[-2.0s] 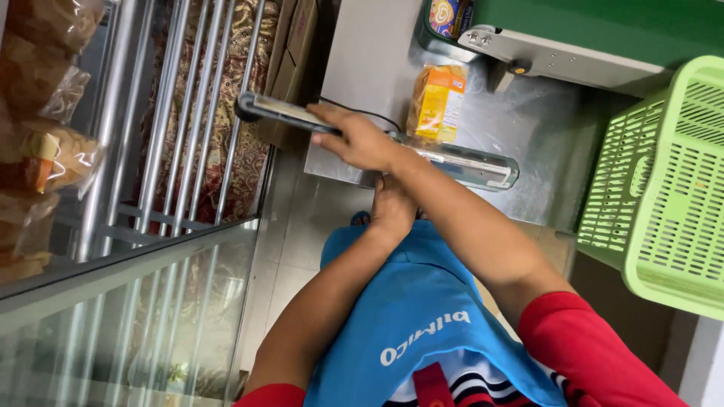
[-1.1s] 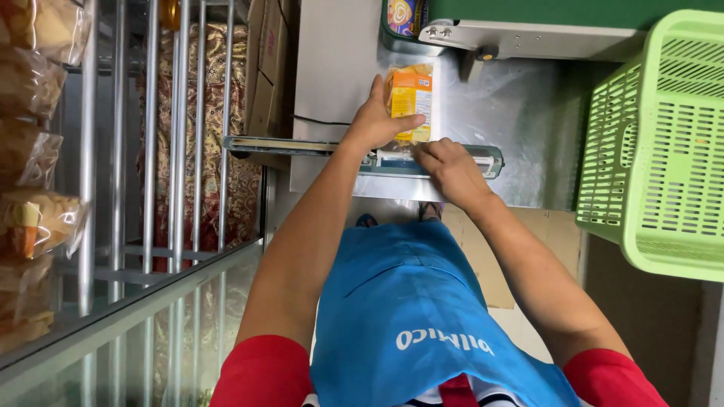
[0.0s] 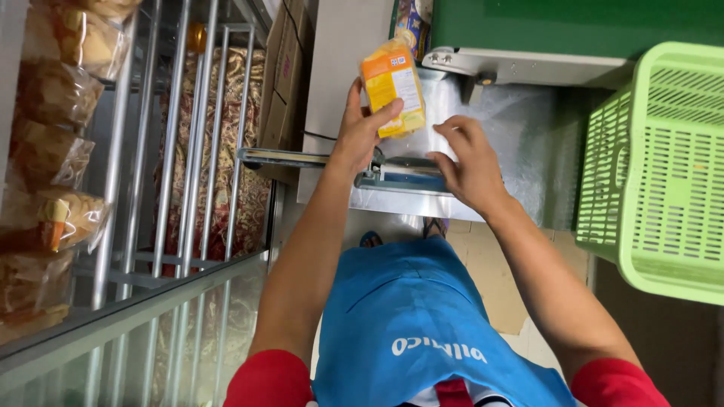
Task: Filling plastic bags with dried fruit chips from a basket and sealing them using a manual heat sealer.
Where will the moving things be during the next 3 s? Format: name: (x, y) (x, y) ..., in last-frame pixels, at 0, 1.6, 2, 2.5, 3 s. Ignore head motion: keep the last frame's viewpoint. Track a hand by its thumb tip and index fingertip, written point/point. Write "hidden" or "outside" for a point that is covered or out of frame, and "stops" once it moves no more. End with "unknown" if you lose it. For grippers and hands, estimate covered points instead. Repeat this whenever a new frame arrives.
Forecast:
clear chip bag with yellow label: (393, 90) outside outside outside outside
right hand: (431, 149)/(434, 131) (443, 182)/(441, 172) (409, 198)/(403, 187) (425, 188)/(421, 174) (408, 199)/(404, 190)

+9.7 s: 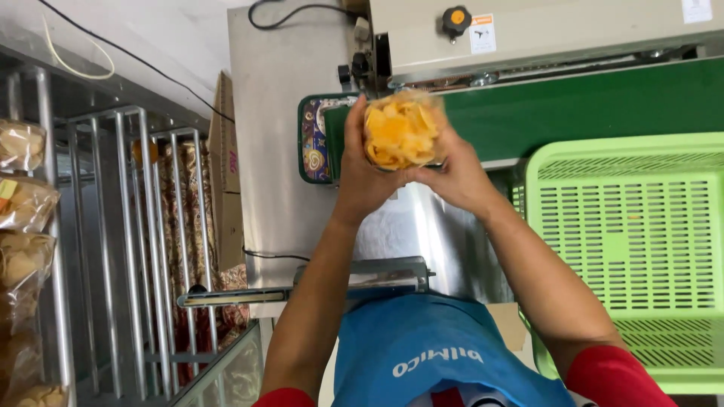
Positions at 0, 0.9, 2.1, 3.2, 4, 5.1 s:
clear chip bag with yellow label: (403, 131) (401, 143) (385, 132) (392, 152) (390, 178) (386, 162)
left hand: (432, 184)/(363, 101) (415, 180)/(366, 128) (337, 137)/(337, 110) (397, 152)/(378, 132) (399, 188)/(393, 186) (399, 169)/(388, 163)
right hand: (401, 181)/(425, 107) (408, 183)/(433, 116) (411, 184)/(429, 124) (407, 151)/(417, 130) (413, 186)/(412, 175) (403, 170)/(406, 154)

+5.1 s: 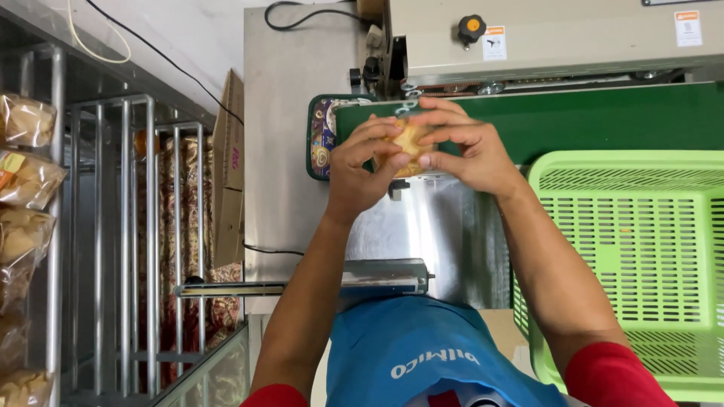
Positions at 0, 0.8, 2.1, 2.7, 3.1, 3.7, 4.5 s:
clear chip bag with yellow label: (405, 147) (409, 148) (418, 155) (419, 153) (419, 156) (409, 158) (416, 156)
left hand: (413, 159)/(402, 153) (398, 150)/(390, 126) (413, 129)/(394, 127) (414, 134)/(406, 137) (415, 141)/(409, 130) (398, 134)/(395, 141) (405, 135)/(398, 142)
right hand: (415, 161)/(419, 145) (422, 155)/(428, 138) (427, 133)/(432, 128) (428, 136)/(451, 106) (429, 145)/(444, 103) (418, 129)/(418, 124) (421, 137)/(423, 122)

